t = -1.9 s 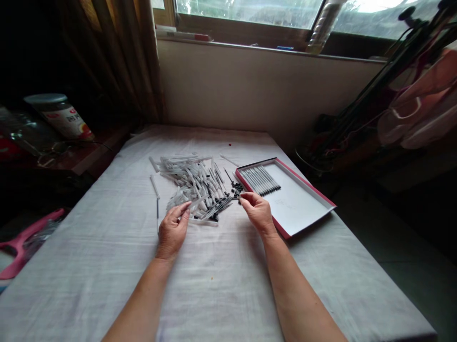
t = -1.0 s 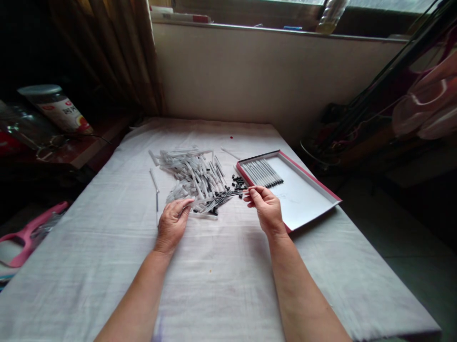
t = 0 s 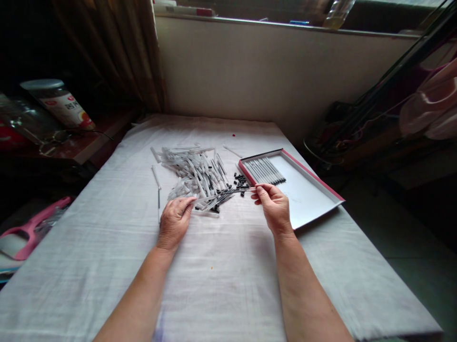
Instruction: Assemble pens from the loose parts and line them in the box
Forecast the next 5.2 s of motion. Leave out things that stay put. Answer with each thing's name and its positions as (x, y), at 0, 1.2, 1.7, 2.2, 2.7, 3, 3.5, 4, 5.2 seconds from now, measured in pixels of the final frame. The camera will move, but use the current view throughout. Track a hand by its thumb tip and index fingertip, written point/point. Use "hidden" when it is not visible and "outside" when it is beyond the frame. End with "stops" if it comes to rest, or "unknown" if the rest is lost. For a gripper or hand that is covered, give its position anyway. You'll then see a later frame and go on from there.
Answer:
translucent pen barrel: (196, 200) (203, 203) (197, 202) (204, 204) (206, 205) (206, 206) stops
thin ink refill: (244, 190) (235, 193) hidden hidden hidden hidden hidden hidden hidden
small black pen end plug: hidden hidden hidden (231, 197) (227, 201) (228, 203) (232, 207) stops
left hand: (192, 204)/(195, 199) (197, 208)/(202, 202) (195, 205)/(198, 201) (199, 208)/(203, 204) (201, 210)/(205, 205) (202, 211)/(206, 206) (205, 212)/(210, 207) stops
right hand: (257, 186)/(255, 188) (244, 192)/(242, 191) (219, 207)/(217, 205) (230, 201)/(228, 198) (228, 204)/(223, 200) (229, 206)/(225, 201) (233, 201)/(234, 217) (231, 206)/(231, 215) (232, 209)/(231, 210)

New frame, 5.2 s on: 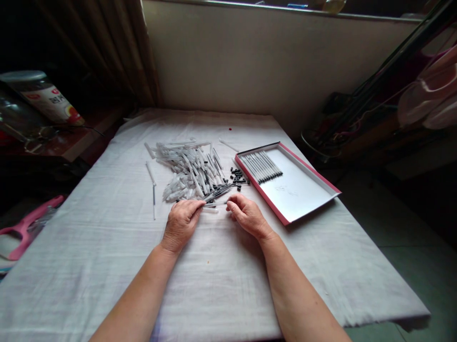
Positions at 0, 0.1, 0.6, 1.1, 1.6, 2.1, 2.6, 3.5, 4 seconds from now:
translucent pen barrel: (205, 203) (205, 203) (205, 204) (204, 207) (214, 214) (221, 201) (223, 197) (207, 204) (212, 207)
clear pen cap: hidden hidden hidden hidden hidden hidden (177, 195) (188, 199) (201, 205)
left hand: (200, 209)/(206, 204) (200, 209)/(206, 204) (203, 209)/(205, 202) (204, 208)/(201, 209) (212, 216)/(209, 214) (180, 195)/(179, 189) (184, 193)/(184, 189) (192, 196)/(191, 198) (202, 202)/(202, 202)
right hand: (228, 204)/(227, 205) (228, 206)/(226, 203) (229, 204)/(228, 201) (229, 204)/(230, 201) (221, 215)/(218, 208) (231, 205)/(228, 207) (230, 203)/(229, 204) (222, 211)/(217, 210) (221, 213)/(216, 212)

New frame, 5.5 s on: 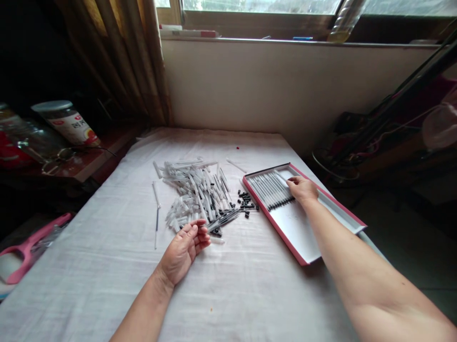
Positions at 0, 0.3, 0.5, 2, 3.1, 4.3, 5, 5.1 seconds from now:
translucent pen barrel: hidden hidden hidden (203, 227) (203, 233) (204, 238) (197, 234) (196, 232)
thin ink refill: hidden hidden hidden hidden (226, 215) (234, 221) hidden hidden
left hand: (201, 227)/(204, 223) (201, 227)/(203, 223) (201, 227)/(204, 224) (202, 227)/(205, 224) (199, 244)/(199, 233) (199, 245)/(204, 238) (195, 241)/(195, 232) (194, 240)/(195, 231)
right hand: (287, 183)/(287, 182) (285, 184)/(284, 183) (285, 183)/(284, 183) (233, 189)/(235, 189) (231, 220)/(230, 221) (224, 227)/(225, 225) (259, 225)/(257, 225) (251, 220)/(248, 220)

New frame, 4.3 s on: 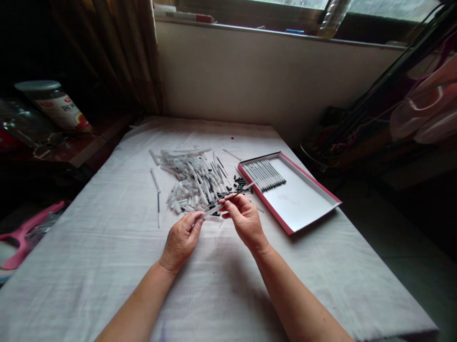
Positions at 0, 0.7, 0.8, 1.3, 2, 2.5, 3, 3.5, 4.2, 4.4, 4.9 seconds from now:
translucent pen barrel: (204, 216) (198, 212) (197, 210) (197, 210) (203, 214) (205, 215) (211, 216) (212, 217) (215, 220) stops
small black pen end plug: hidden hidden hidden hidden (243, 194) (240, 195) (235, 207) (231, 212) stops
left hand: (201, 221)/(204, 215) (196, 217)/(196, 211) (196, 216)/(196, 210) (196, 216)/(196, 209) (199, 219)/(204, 213) (201, 221)/(205, 214) (204, 224)/(209, 216) (204, 224)/(209, 216) (206, 226)/(213, 219) stops
right hand: (224, 201)/(224, 201) (253, 204)/(251, 205) (246, 200)/(243, 201) (225, 207)/(226, 212) (245, 194)/(243, 192) (240, 197)/(240, 195) (235, 206)/(234, 206) (231, 212)/(229, 210) (232, 213)/(236, 227) (232, 215)/(230, 217) (232, 217)/(230, 216)

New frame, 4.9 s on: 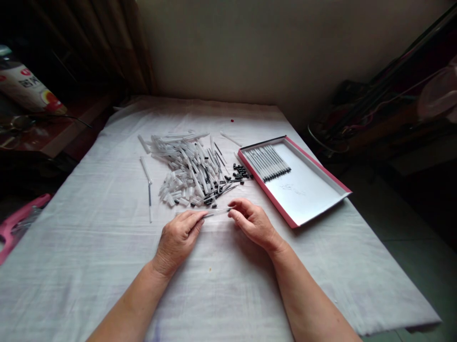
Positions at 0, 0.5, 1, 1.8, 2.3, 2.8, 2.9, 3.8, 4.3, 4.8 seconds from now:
translucent pen barrel: (213, 214) (212, 215) (211, 215) (212, 216) (210, 216) (213, 226) (212, 217) (217, 217) (216, 224) (220, 230)
clear pen cap: hidden hidden hidden hidden hidden hidden hidden (188, 209) (199, 218) (210, 226)
left hand: (202, 222)/(209, 214) (202, 222)/(208, 214) (202, 222)/(209, 214) (202, 221)/(204, 220) (200, 218)/(200, 216) (204, 222)/(204, 216) (187, 211)/(185, 201) (192, 212)/(189, 208) (202, 221)/(200, 216) (212, 228)/(210, 227)
right hand: (230, 211)/(227, 210) (231, 213)/(230, 212) (231, 212)/(230, 216) (235, 209)/(232, 209) (233, 211)/(231, 214) (221, 223)/(215, 219) (226, 218)/(220, 216) (228, 217)/(221, 212) (227, 221)/(221, 217) (224, 226)/(222, 227)

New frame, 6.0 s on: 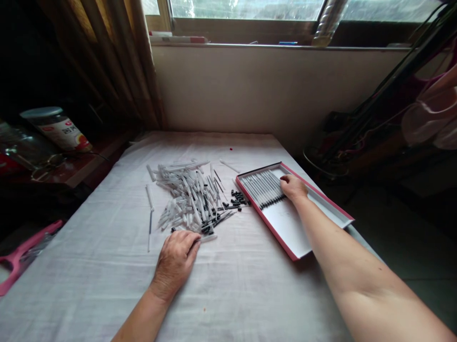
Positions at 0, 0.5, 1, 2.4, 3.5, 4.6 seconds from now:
translucent pen barrel: (207, 238) (207, 238) (207, 238) (194, 246) (187, 236) (204, 245)
thin ink refill: hidden hidden (222, 220) (240, 230) hidden hidden
small black pen end plug: hidden hidden hidden hidden (213, 234) (224, 247)
left hand: (198, 243)/(200, 240) (198, 245)/(201, 240) (198, 245)/(200, 241) (194, 254)/(195, 246) (183, 244)/(186, 233) (201, 254)/(206, 244)
right hand: (281, 183)/(280, 180) (280, 184)/(278, 181) (231, 214)/(226, 214) (241, 230)/(243, 228) (218, 237)/(211, 236) (224, 247)/(223, 243)

